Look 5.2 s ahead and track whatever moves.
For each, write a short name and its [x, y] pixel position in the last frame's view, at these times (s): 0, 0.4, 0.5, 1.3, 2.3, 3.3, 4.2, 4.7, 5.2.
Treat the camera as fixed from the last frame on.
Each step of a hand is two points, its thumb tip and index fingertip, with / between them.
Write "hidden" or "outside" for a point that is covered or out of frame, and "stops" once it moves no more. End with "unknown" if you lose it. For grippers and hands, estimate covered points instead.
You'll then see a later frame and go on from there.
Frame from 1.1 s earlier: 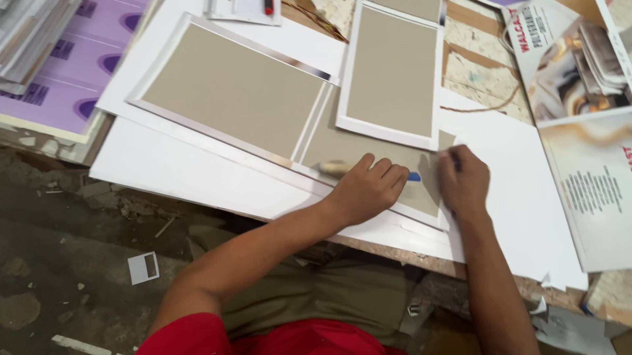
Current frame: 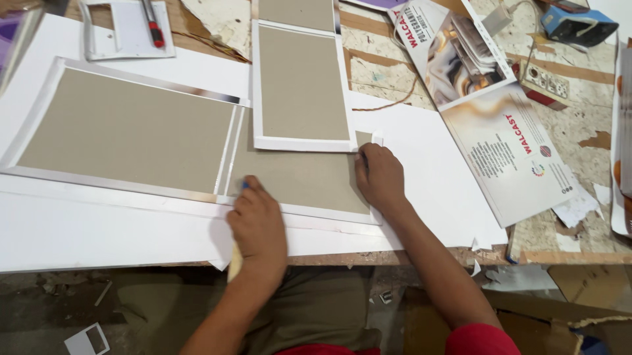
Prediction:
blue-tipped tool with a cream handle: [239, 232] [363, 260] [348, 257] [208, 230] [205, 229] [92, 221] [5, 235] [182, 236] [197, 243]
left hand: [251, 199]/[245, 185] [380, 238]/[377, 223] [391, 260]/[389, 236] [211, 224]/[202, 195] [212, 212]/[204, 193] [102, 207]/[89, 185] [19, 201]/[13, 194] [203, 216]/[198, 210] [206, 224]/[199, 211]
right hand: [359, 157]/[362, 156] [360, 158]/[363, 157] [359, 159]/[363, 159] [232, 187]/[215, 171] [218, 183]/[206, 165] [216, 189]/[205, 171] [217, 190]/[205, 170] [220, 186]/[204, 170] [228, 168]/[217, 157]

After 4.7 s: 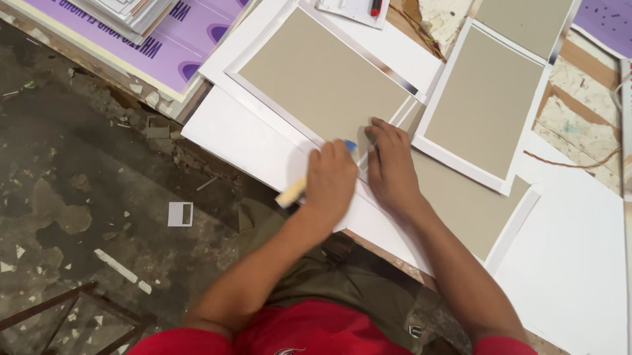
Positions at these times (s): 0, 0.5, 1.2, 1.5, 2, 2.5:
blue-tipped tool with a cream handle: [316, 175] [326, 188] [350, 208] [398, 237] [488, 276] [492, 230]
left hand: [341, 169]/[340, 161] [343, 177]/[343, 163] [368, 199]/[370, 201] [422, 232]/[417, 227] [505, 281]/[503, 276] [499, 224]/[501, 210]
right hand: [373, 152]/[369, 131] [390, 141]/[386, 126] [518, 210]/[554, 195] [499, 206]/[517, 183] [581, 222]/[552, 198] [518, 246]/[532, 216]

